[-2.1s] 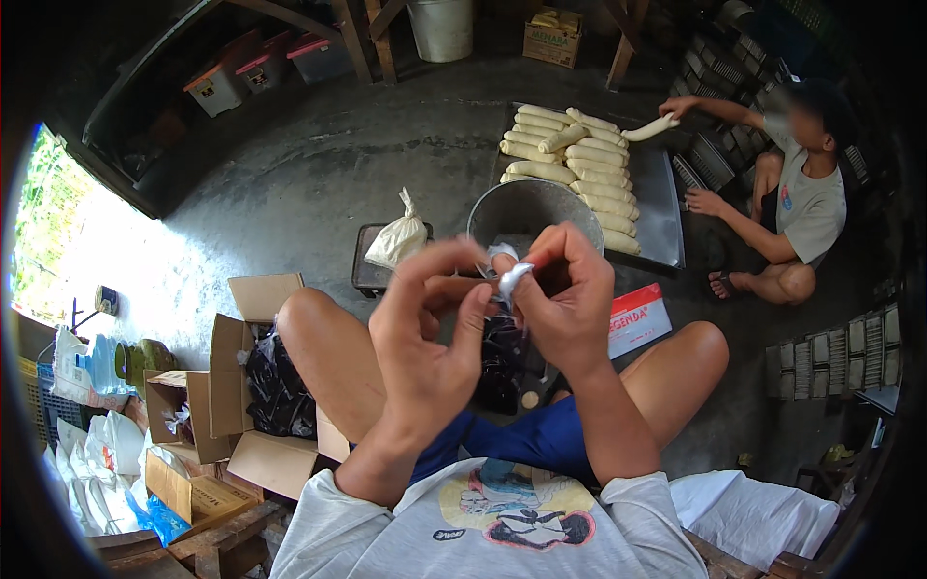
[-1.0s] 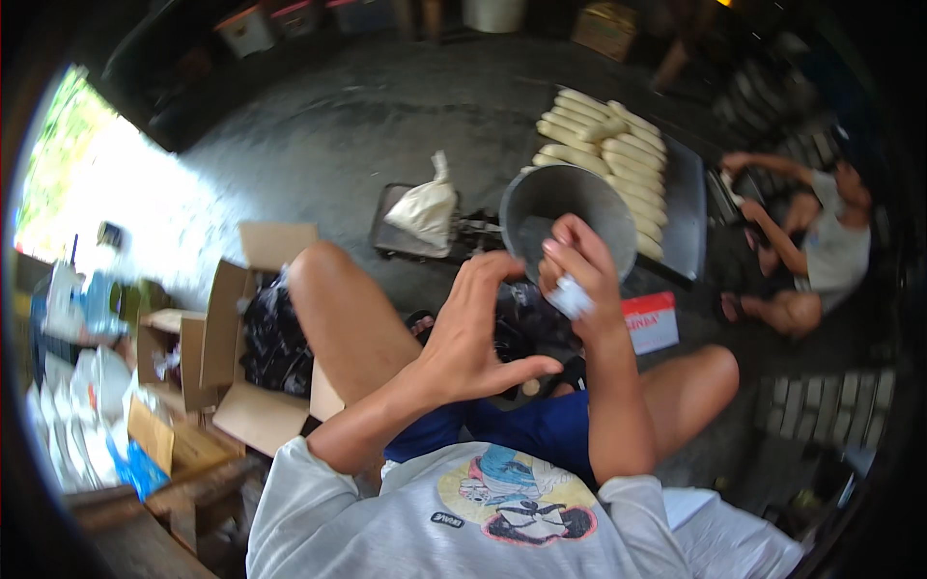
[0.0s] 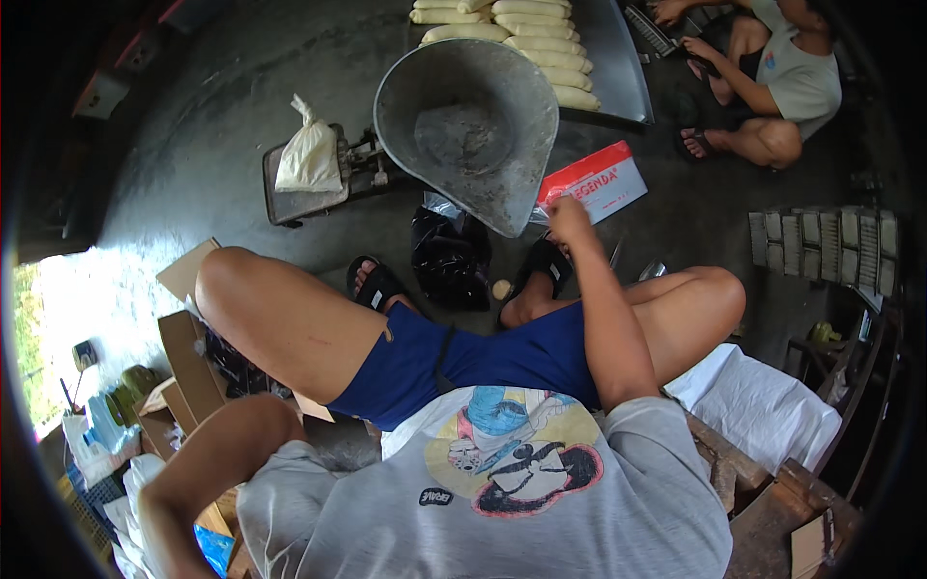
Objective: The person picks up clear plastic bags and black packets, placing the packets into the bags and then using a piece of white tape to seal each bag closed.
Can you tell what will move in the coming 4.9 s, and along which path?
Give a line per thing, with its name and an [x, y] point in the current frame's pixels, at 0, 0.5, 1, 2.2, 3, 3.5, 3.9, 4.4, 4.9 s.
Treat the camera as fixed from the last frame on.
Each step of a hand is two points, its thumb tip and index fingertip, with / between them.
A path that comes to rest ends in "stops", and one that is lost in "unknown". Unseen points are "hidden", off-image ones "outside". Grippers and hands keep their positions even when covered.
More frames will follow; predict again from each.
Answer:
small clear plastic bag: hidden [558, 195] [668, 266] [153, 303] [156, 357] [124, 353] [272, 216] [258, 302] [303, 237]
left hand: outside [326, 570]/[322, 530] [622, 264]/[623, 209] [340, 238]/[322, 256] [361, 260]/[366, 257] [389, 398]/[373, 323] [361, 219]/[315, 213] [354, 225]/[356, 223] [414, 242]/[367, 206]
right hand: [554, 213]/[555, 211] [544, 206]/[548, 194] [664, 273]/[654, 251] [464, 190]/[464, 177] [469, 224]/[471, 224] [466, 334]/[474, 251] [477, 184]/[487, 165] [483, 213]/[471, 205] [467, 230]/[486, 190]

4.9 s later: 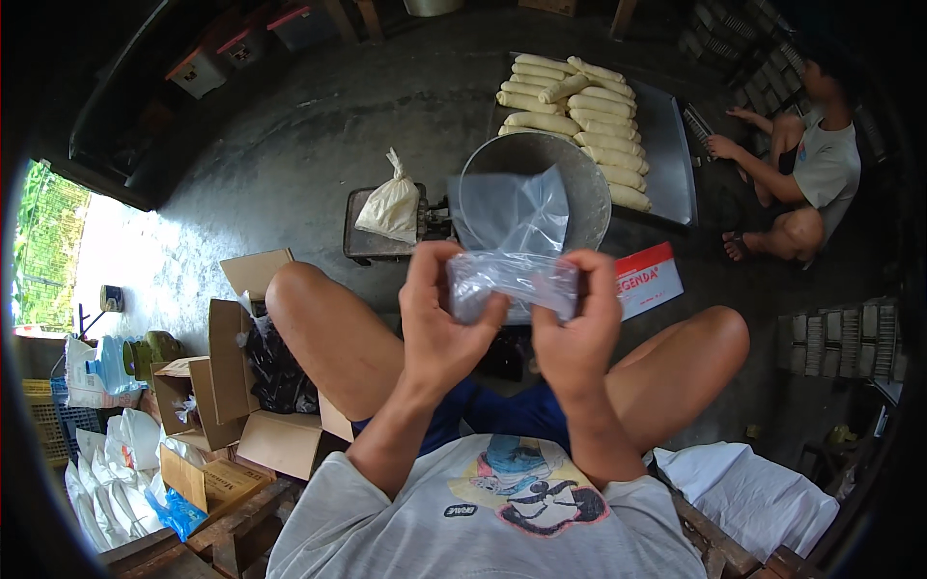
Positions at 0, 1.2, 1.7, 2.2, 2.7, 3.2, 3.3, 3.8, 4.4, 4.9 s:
small clear plastic bag: [511, 249] [581, 276] [552, 265] stops
large glossy black-purple packet: [505, 352] [505, 352] [505, 352] [497, 311] [622, 396] [483, 386] [439, 397] [590, 396] [692, 451] [605, 371]
left hand: [492, 293]/[464, 257] [578, 236]/[559, 244] [537, 205]/[521, 218] [462, 283]/[454, 288] [546, 471]/[591, 420] [460, 481]/[474, 495] [435, 486]/[445, 490] [463, 520]/[495, 458] [591, 532]/[676, 409] [617, 450]/[608, 321]
right hand: [532, 294]/[553, 267] [582, 323]/[567, 302] [524, 327]/[543, 306] [511, 363]/[514, 344] [645, 424]/[671, 385] [598, 357]/[529, 272] [559, 391]/[458, 323] [572, 443]/[488, 359] [639, 528]/[648, 446] [581, 462]/[593, 393]

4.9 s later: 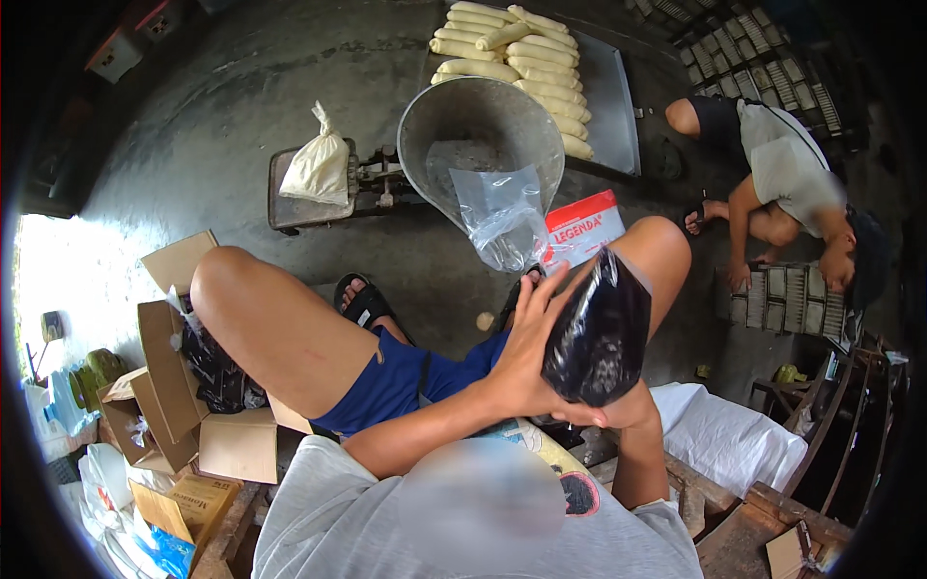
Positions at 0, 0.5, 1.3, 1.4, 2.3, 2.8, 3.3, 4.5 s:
large glossy black-purple packet: [597, 340] [555, 329] [541, 326] [543, 325] [541, 319] [538, 327] [536, 324] [547, 329]
left hand: [598, 410]/[577, 279] [575, 375]/[555, 298] [559, 319]/[566, 289] [566, 321]/[569, 284] [561, 307]/[560, 282] [558, 320]/[563, 280] [560, 308]/[562, 286] [569, 333]/[559, 276]
right hand: [565, 427]/[566, 355] [537, 402]/[550, 331] [530, 351]/[552, 298] [536, 339]/[575, 280] [528, 335]/[536, 299] [536, 341]/[530, 311] [528, 330]/[524, 329] [538, 345]/[537, 311]

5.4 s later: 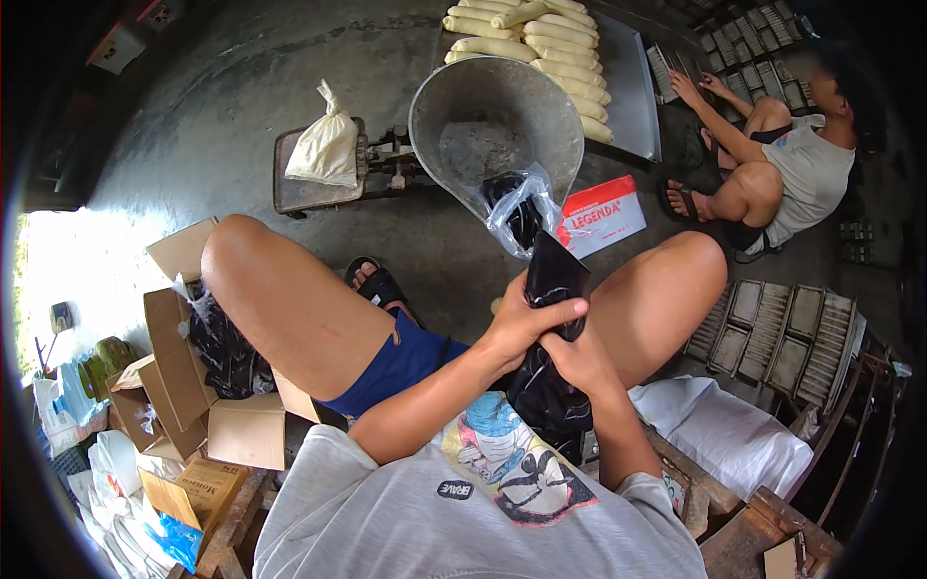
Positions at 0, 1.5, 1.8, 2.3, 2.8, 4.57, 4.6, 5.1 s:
small clear plastic bag: [519, 208] [519, 208] [519, 208] [519, 208] [519, 208] [525, 215] [526, 215] [530, 170]
large glossy black-purple packet: [553, 330] [548, 334] [557, 338] [449, 349] [448, 245] [450, 266] stops
left hand: [581, 305]/[576, 280] [577, 298]/[572, 278] [588, 319]/[574, 279] [503, 376]/[466, 301] [457, 277]/[435, 253] [521, 249]/[506, 244] [521, 239]/[505, 237] [493, 118]/[483, 111]
right hand: [536, 327]/[535, 302] [531, 330]/[533, 300] [535, 350]/[538, 313] [469, 384]/[448, 337] [473, 277]/[482, 253] [567, 248]/[579, 252] [568, 242]/[582, 248] [590, 172]/[621, 176]

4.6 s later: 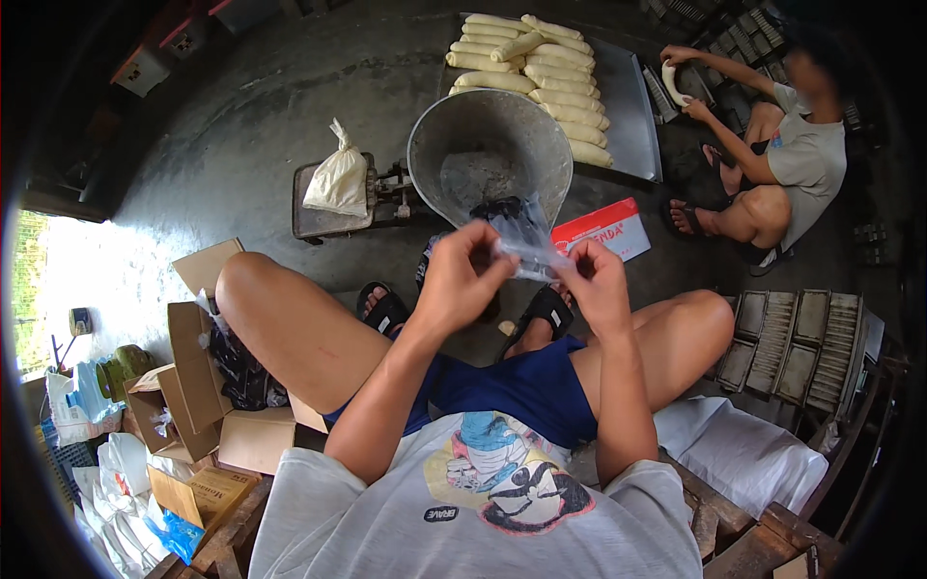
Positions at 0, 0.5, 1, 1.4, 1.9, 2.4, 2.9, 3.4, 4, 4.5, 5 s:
small clear plastic bag: [519, 236] [511, 192] [580, 216] [527, 271] [562, 308] [591, 372] [623, 400] [607, 406] [506, 350] [445, 302] [318, 193]
left hand: [509, 257]/[494, 255] [468, 146]/[457, 140] [537, 164]/[500, 143] [459, 274]/[489, 131] [541, 423]/[571, 370] [557, 391]/[588, 359] [572, 428]/[604, 411] [521, 447]/[546, 438] [540, 359]/[531, 360] [451, 319]/[448, 290] [394, 306]/[404, 316]
right hand: [557, 259]/[571, 265] [565, 189]/[593, 190] [674, 271]/[701, 208] [483, 332]/[467, 297] [487, 396]/[478, 368] [524, 422]/[518, 382] [695, 417]/[620, 438] [730, 376]/[624, 464] [495, 253]/[490, 327] [472, 323]/[499, 321] [441, 288]/[447, 316]

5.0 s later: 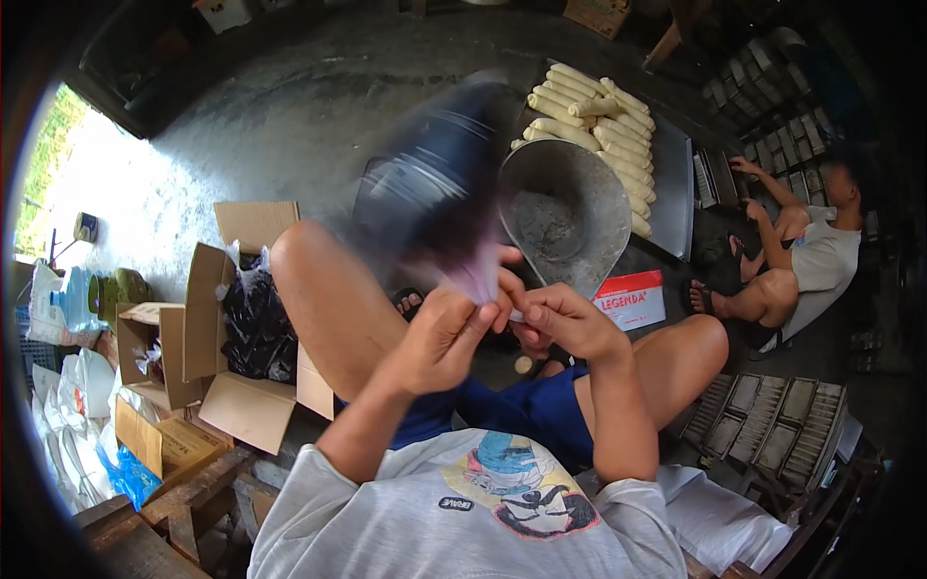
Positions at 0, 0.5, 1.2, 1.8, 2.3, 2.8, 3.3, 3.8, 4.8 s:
small clear plastic bag: [435, 188] [554, 320] [512, 294] [542, 312] [544, 308] [529, 311] [515, 315] [519, 320] hidden
left hand: [497, 310]/[498, 322] [512, 334]/[520, 323] [506, 240]/[487, 224] [543, 286]/[521, 268] [532, 274]/[535, 249] [510, 262]/[516, 256] [535, 309]/[520, 318] [503, 288]/[494, 296] [450, 308]/[425, 305]
right hand: [524, 307]/[518, 333] [516, 243]/[509, 232] [532, 246]/[531, 231] [553, 278]/[563, 233] [548, 257]/[567, 267] [553, 304]/[574, 297] [557, 293]/[573, 291] [541, 256]/[551, 265] [636, 294]/[635, 295]

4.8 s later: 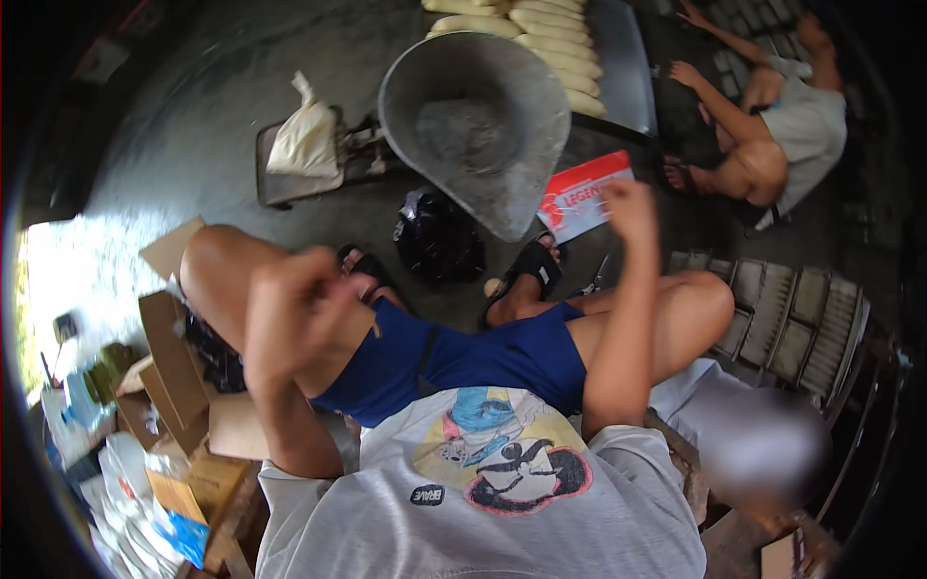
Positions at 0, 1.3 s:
left hand: [351, 288]/[324, 294] [423, 273]/[397, 279]
right hand: [601, 190]/[600, 191] [562, 221]/[567, 215]

